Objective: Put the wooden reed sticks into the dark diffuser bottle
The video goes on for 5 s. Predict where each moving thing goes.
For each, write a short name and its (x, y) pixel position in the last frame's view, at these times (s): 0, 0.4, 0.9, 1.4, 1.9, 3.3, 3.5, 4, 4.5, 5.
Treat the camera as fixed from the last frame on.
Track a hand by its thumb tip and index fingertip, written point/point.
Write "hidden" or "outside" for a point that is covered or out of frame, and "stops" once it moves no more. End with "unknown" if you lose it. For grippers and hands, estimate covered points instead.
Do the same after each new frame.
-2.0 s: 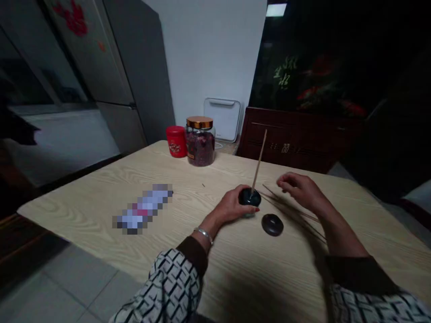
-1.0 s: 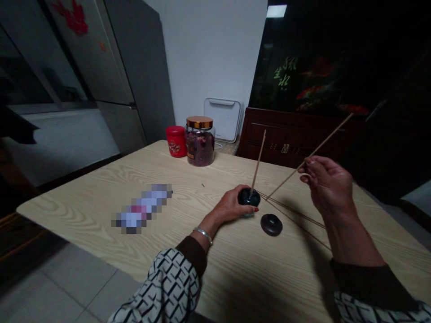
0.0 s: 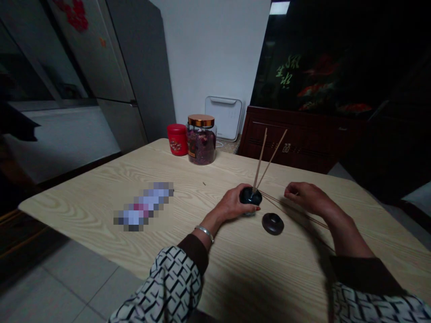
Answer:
wooden reed stick: (296, 211) (293, 210) (294, 200) (323, 150) (275, 161) (265, 160) stops
wooden reed stick: hidden hidden hidden (294, 215) hidden (314, 154) (312, 154) (278, 159) (270, 161) (270, 161)
wooden reed stick: (292, 221) (292, 221) (292, 221) (292, 221) (292, 221) (292, 221) (292, 221) (292, 221) (292, 221) (285, 207)
right hand: (285, 195)/(286, 196) (291, 207)/(290, 208) (290, 199)/(292, 201) (311, 157)/(317, 156) (266, 174)/(268, 175) (309, 158)/(309, 159) (304, 159)/(304, 161) (271, 173)/(271, 173) (289, 206)/(289, 208) (286, 206)/(288, 207)

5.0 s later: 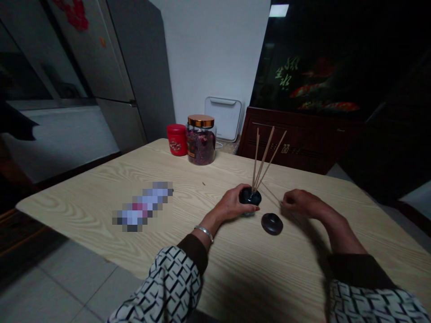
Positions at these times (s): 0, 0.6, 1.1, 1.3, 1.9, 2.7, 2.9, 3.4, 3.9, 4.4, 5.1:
dark glass diffuser bottle: (251, 198) (250, 198) (250, 198) (250, 199) (249, 197) (256, 182) (256, 182) (256, 182) (256, 182) (256, 182) (245, 198)
wooden reed stick: (286, 206) (311, 151) (275, 161) (265, 165) hidden hidden hidden hidden hidden hidden hidden
bunch of wooden reed sticks: hidden hidden hidden hidden (262, 157) (271, 142) (271, 142) (271, 142) (271, 142) (271, 142) (264, 156)
left hand: (259, 210)/(254, 188) (259, 209)/(253, 188) (259, 210)/(253, 188) (258, 209)/(254, 188) (255, 216)/(244, 178) (253, 188)/(257, 165) (272, 133)/(274, 74) (247, 189)/(244, 136) (246, 191)/(244, 140) (244, 186)/(241, 175) (256, 210)/(250, 189)
right hand: (286, 206)/(287, 208) (299, 162)/(301, 163) (271, 174)/(271, 175) (261, 181)/(261, 182) (250, 201)/(252, 189) (291, 180)/(281, 162) (414, 121)/(380, 53) (388, 188)/(366, 119) (364, 190)/(348, 136) (257, 180)/(263, 168) (244, 177)/(240, 179)

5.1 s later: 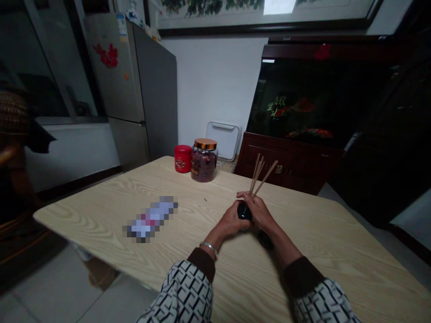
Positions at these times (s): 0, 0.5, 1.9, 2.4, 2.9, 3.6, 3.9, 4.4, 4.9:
round dark bottle cap: (265, 240) (265, 240) (249, 202) stops
bunch of wooden reed sticks: (259, 178) (290, 218) hidden hidden hidden hidden hidden (291, 236) (291, 236)
right hand: (244, 194)/(239, 196) (291, 222)/(295, 225) (249, 205)/(256, 201) (247, 211)/(250, 196) (259, 214)/(258, 203) (260, 207)/(259, 192) (260, 201)/(263, 190) (246, 208)/(250, 196) (248, 214)/(257, 198)

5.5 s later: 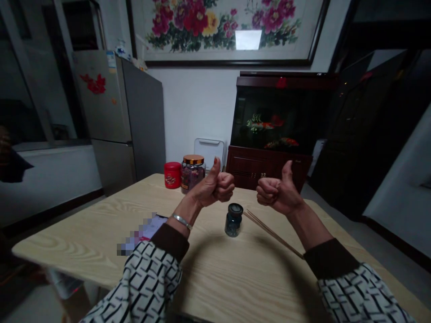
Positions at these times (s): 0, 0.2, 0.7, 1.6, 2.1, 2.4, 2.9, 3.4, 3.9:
round dark bottle cap: (235, 210) (235, 210) (235, 210) (232, 207) (233, 209) (235, 209) (236, 209) (243, 196) (247, 244)
left hand: (218, 157)/(219, 185) (213, 145)/(218, 176) (219, 184)/(218, 207) (240, 227)/(235, 216) (241, 229)/(237, 218) (241, 230)/(238, 217) (241, 230)/(237, 219) (242, 229)/(238, 215) (242, 230)/(238, 215)
right hand: (288, 161)/(277, 191) (299, 144)/(283, 176) (274, 183)/(268, 209) (232, 216)/(227, 206) (233, 218)/(226, 202) (235, 218)/(232, 204) (233, 219)/(229, 201) (244, 203)/(244, 190) (245, 253)/(252, 244)

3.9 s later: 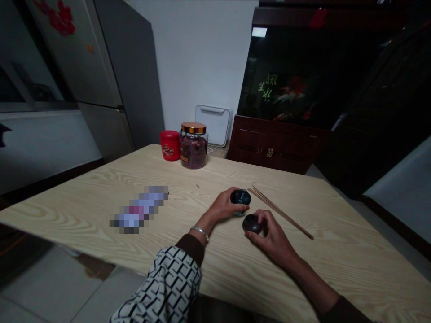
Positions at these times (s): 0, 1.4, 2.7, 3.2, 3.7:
wooden reed stick: hidden (288, 167) (252, 165) stops
wooden reed stick: hidden hidden hidden (272, 205) (291, 163)
right hand: (250, 232)/(259, 224) (286, 173)/(287, 168) (270, 198)/(272, 199) (271, 205)/(271, 204) (288, 166)/(290, 166)

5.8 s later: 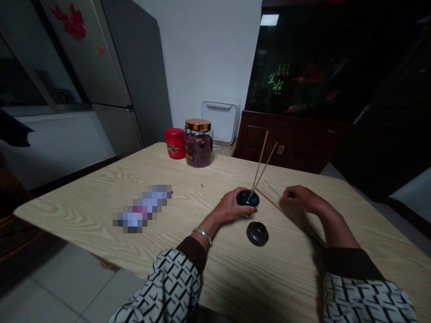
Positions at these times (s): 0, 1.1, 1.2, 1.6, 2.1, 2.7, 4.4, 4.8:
wooden reed stick: (286, 200) (260, 170) (260, 168) (260, 168) (260, 168) (260, 168) hidden hidden
wooden reed stick: hidden hidden hidden (282, 209) (288, 189) (299, 152) (261, 164) (261, 164)
right hand: (285, 198)/(285, 199) (259, 181)/(260, 181) (266, 184)/(266, 185) (281, 209)/(281, 208) unknown

